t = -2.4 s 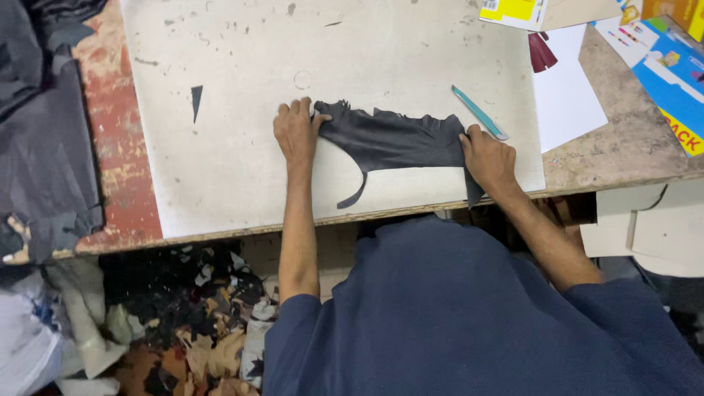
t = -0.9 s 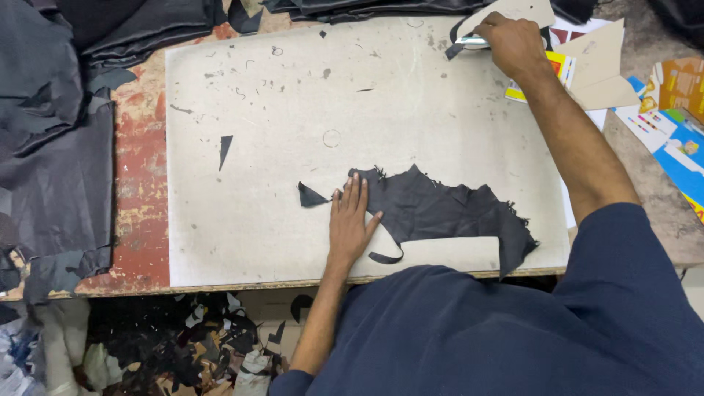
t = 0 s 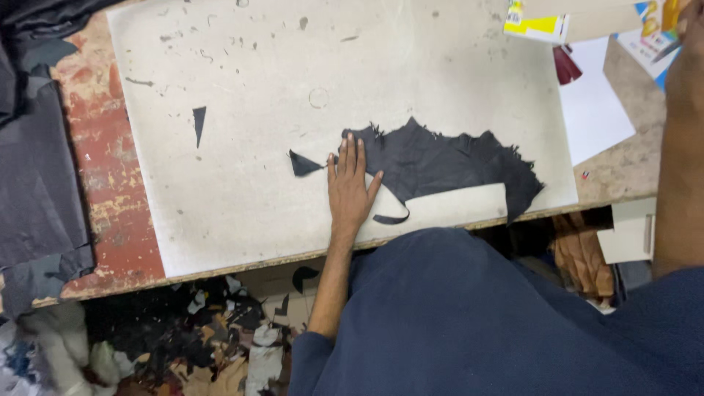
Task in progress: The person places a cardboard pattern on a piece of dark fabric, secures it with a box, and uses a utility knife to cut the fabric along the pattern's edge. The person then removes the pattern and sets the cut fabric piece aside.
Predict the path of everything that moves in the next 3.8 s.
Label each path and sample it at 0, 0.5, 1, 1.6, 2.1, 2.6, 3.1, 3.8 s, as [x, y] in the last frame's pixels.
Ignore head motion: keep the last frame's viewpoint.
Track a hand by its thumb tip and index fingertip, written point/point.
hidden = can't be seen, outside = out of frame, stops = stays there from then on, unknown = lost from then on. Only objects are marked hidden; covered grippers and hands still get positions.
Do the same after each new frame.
teal utility knife: [477, 102] [486, 169] [498, 188] [492, 180] [495, 166] [489, 148] [506, 170] [461, 215]
rounded cardboard pattern: [461, 93] [442, 169] [448, 174] [445, 176] [450, 170] stops
left hand: [382, 172]/[358, 141] [403, 199]/[402, 170] [395, 203]/[404, 175] [392, 200]/[401, 170] [424, 164]/[460, 158] [429, 157]/[488, 157] [430, 167]/[488, 164] [446, 185]/[499, 173]
right hand: [667, 6]/outside [474, 169]/[496, 152] [485, 187]/[490, 173] [479, 182]/[488, 169] [486, 173]/[496, 156] [497, 155]/[492, 146] [515, 183]/[504, 165] [461, 210]/[472, 202]

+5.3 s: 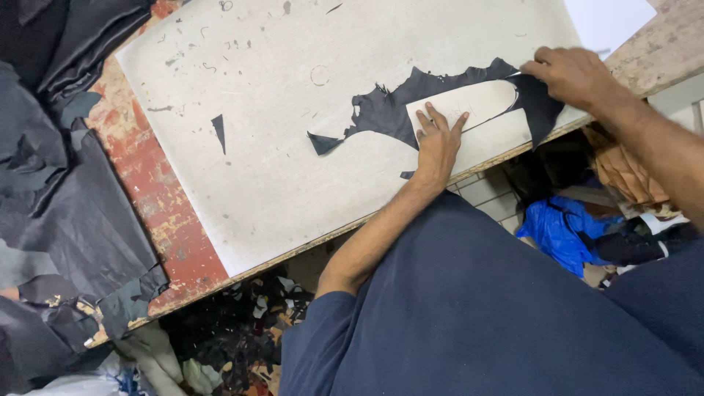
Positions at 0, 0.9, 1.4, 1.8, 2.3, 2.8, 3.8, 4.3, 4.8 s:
teal utility knife: [530, 73] [426, 136] [437, 151] [437, 151] [595, 79] [522, 65] [517, 71] outside outside
rounded cardboard pattern: [462, 108] [466, 112] [469, 115] [469, 115] [458, 110] [489, 131] outside outside outside
left hand: [444, 131]/[467, 108] [458, 110]/[458, 105] [467, 108]/[466, 103] [458, 106]/[459, 102] [452, 122]/[458, 98] [466, 124]/[473, 106] outside [434, 1]/outside [357, 146]/[335, 135]
right hand: [547, 71]/[520, 65] [429, 139]/[427, 126] [462, 155]/[446, 149] [461, 155]/[443, 147] [565, 90]/[560, 84] [508, 76]/[509, 57] [506, 89]/[506, 68] [578, 12]/outside [527, 52]/[532, 13]

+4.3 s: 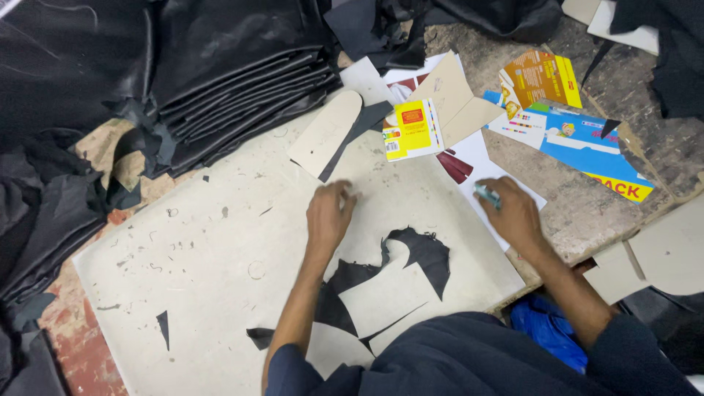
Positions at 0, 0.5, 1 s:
ragged dark fabric scrap: [357, 273] [355, 273] [387, 279]
teal utility knife: [487, 196] [504, 178] [504, 178]
left hand: [354, 198]/[347, 189] [302, 327]/[279, 319] [418, 303]/[412, 294]
right hand: [481, 199]/[479, 186] [443, 235]/[439, 205] [433, 287]/[425, 283]

